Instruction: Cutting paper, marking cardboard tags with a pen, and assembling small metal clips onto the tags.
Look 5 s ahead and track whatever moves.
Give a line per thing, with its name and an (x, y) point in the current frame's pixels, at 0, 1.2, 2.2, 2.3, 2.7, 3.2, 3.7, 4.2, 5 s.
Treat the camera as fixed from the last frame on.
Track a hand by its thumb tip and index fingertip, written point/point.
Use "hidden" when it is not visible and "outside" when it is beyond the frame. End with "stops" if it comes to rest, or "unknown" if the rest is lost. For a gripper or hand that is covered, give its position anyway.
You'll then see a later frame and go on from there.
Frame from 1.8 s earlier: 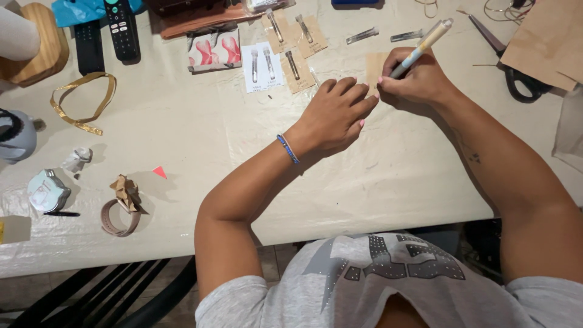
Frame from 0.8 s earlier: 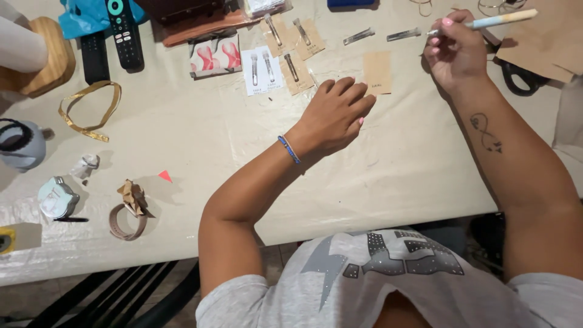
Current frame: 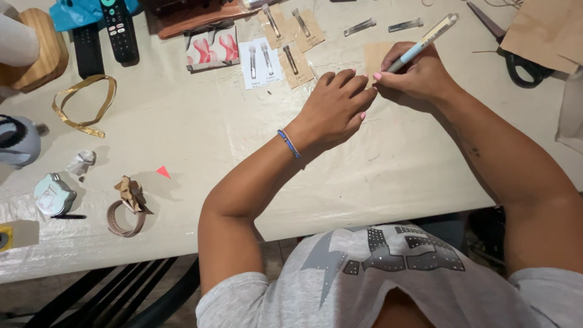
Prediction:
blue and cream pen: (420, 46) (418, 43) (420, 43) (420, 42) (421, 41) (442, 10) (477, 30) stops
small brown paper tag with writing: (373, 58) (374, 58) (375, 58) (375, 58) (375, 58) (385, 65) stops
left hand: (364, 115)/(372, 90) (364, 114)/(371, 92) (364, 113)/(371, 93) (365, 114)/(371, 92) (365, 114)/(371, 92) (364, 113)/(370, 96) (366, 71)/(363, 59) outside outside
right hand: (375, 74)/(387, 71) (376, 72)/(386, 71) (380, 71)/(390, 71) (379, 73)/(391, 73) (380, 73)/(391, 72) (429, 36)/(444, 8) outside outside outside

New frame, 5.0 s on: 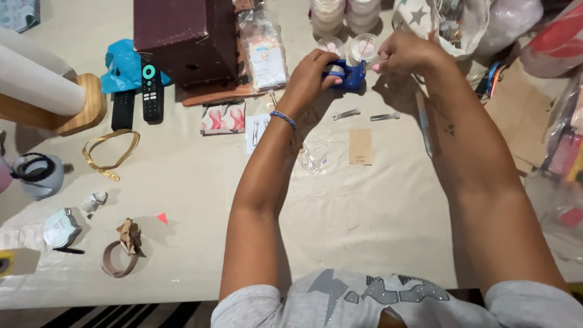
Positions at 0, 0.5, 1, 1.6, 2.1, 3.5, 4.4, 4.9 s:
small brown paper tag with writing: (361, 147) (361, 147) (361, 147) (361, 147) (361, 147) (369, 157) (367, 152) (368, 149)
metal hair clip: (384, 117) (384, 117) (384, 117) (389, 112) (376, 141) (362, 143) (361, 139) (363, 137)
left hand: (340, 79)/(337, 58) (338, 78)/(336, 57) (342, 80)/(340, 56) (352, 127)/(351, 122) (351, 151)/(350, 155) (358, 166)/(364, 147) (360, 169)/(364, 149) (364, 172)/(366, 149)
right hand: (374, 70)/(391, 67) (366, 68)/(369, 73) (381, 69)/(380, 69) (404, 111)/(398, 76) (369, 126)/(369, 103) (358, 132)/(369, 105) (360, 120)/(365, 103) (377, 129)/(372, 132)

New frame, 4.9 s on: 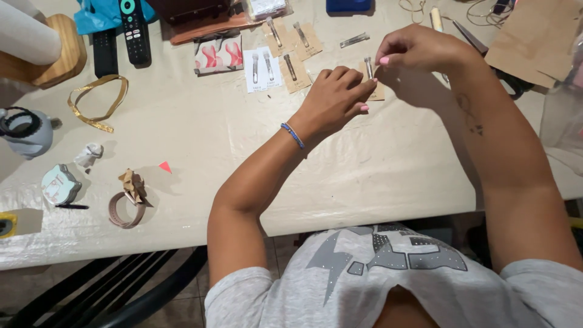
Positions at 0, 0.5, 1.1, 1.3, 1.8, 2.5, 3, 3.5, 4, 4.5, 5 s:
left hand: (370, 109)/(373, 83) (372, 111)/(375, 81) (373, 108)/(371, 84) (375, 111)/(371, 86) (374, 114)/(371, 87) (374, 114)/(369, 90) (375, 113)/(371, 87) (374, 114)/(371, 87) (376, 117)/(372, 82) (373, 115)/(372, 78) (372, 114)/(363, 91)
right hand: (384, 61)/(379, 65) (379, 63)/(372, 47) (363, 67)/(380, 36) (367, 68)/(383, 37) (366, 71)/(385, 37) (371, 69)/(372, 52) (371, 73)/(376, 56) (369, 74)/(379, 56) (375, 74)/(383, 62) (378, 76)/(381, 63) (376, 76)/(402, 67)

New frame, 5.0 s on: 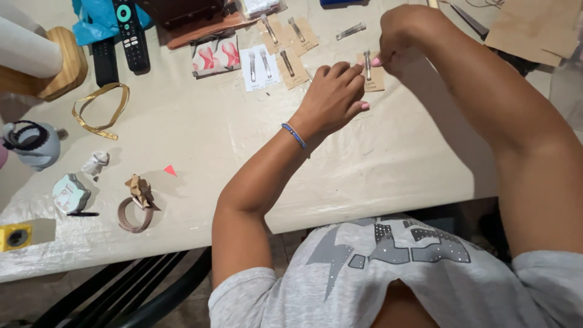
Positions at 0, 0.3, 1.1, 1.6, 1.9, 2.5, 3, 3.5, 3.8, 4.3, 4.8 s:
small brown paper tag with writing: (373, 73) (373, 75) (314, 72) (322, 65) (312, 75) stops
metal hair clip: (368, 66) (368, 65) (311, 65) (304, 53) (307, 56) (307, 56) (307, 56) (307, 56) (307, 56) hidden hidden
brown kraft paper sheet: (533, 27) (533, 27) (533, 27) (533, 27) (521, 33) (422, 53) (369, 50) (371, 49) (358, 43) (336, 34) (325, 28)
black-handled scissors: (487, 38) (487, 38) (487, 38) (487, 38) (487, 38) (487, 38) (487, 38) (487, 38) (487, 38) (496, 46) (504, 44)
left hand: (370, 106)/(359, 84) (370, 106)/(357, 89) (338, 111)/(314, 72) (330, 99)/(308, 57) (337, 94)/(321, 64) (352, 70)/(401, 53) (369, 66)/(382, 65) (366, 67)/(378, 87) (358, 60)/(363, 103) (356, 55)/(370, 72) (354, 50)/(368, 69)
right hand: (372, 68)/(398, 57) (389, 55)/(398, 43) (374, 57)/(374, 50) (408, 55)/(412, 36) (538, 84)/(549, 27) (466, 68)/(455, 50) (506, 37)/(487, 24) (562, 26)/outside (498, 53)/(518, 51) (501, 61)/(516, 53) (512, 58)/(528, 48)

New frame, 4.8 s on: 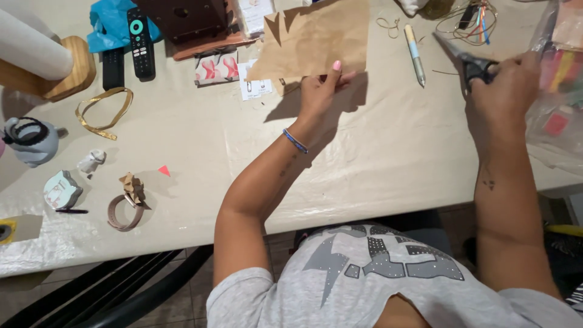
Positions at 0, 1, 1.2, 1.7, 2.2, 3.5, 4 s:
brown kraft paper sheet: (314, 41) (342, 53) (329, 47) (323, 35) (330, 35) (332, 36) (337, 40)
black-handled scissors: (467, 63) (414, 53) (426, 56) (367, 113) (376, 104) (376, 100) (376, 98)
left hand: (340, 63)/(353, 82) (358, 72)/(358, 94) (350, 67)/(354, 86) (338, 55)/(344, 70) (346, 61)/(360, 72) (345, 61)/(355, 69) (350, 65)/(357, 84)
right hand: (480, 81)/(492, 73) (415, 52)/(409, 64) (411, 58)/(409, 56) (376, 128)/(356, 129) (391, 118)/(371, 128) (377, 113)/(376, 131) (383, 111)/(379, 128)

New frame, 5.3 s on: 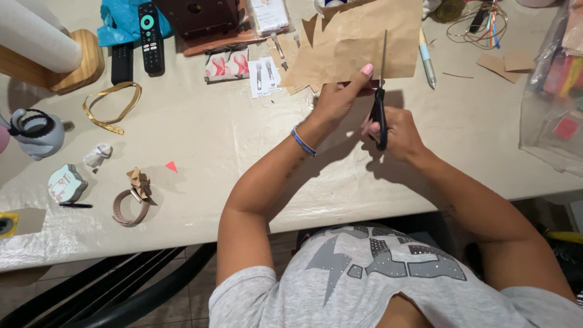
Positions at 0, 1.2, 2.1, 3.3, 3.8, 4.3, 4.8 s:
brown kraft paper sheet: (357, 44) (350, 38) (353, 47) (371, 65) (429, 63) (484, 60) (536, 58)
black-handled scissors: (380, 96) (387, 100) (442, 99) (472, 58) (496, 57) (514, 57) (461, 61)
small blank brown paper tag: hidden hidden (379, 90) (352, 131) (356, 125) (361, 118) (359, 88)
left hand: (372, 69)/(373, 74) (363, 63)/(375, 73) (354, 78)/(331, 89) (367, 104)/(349, 116) (341, 118)/(352, 104) (356, 125)/(350, 102) (352, 86)/(348, 84)
right hand: (367, 123)/(364, 133) (390, 131)/(381, 143) (470, 119)/(474, 150) (449, 87)/(438, 60) unknown

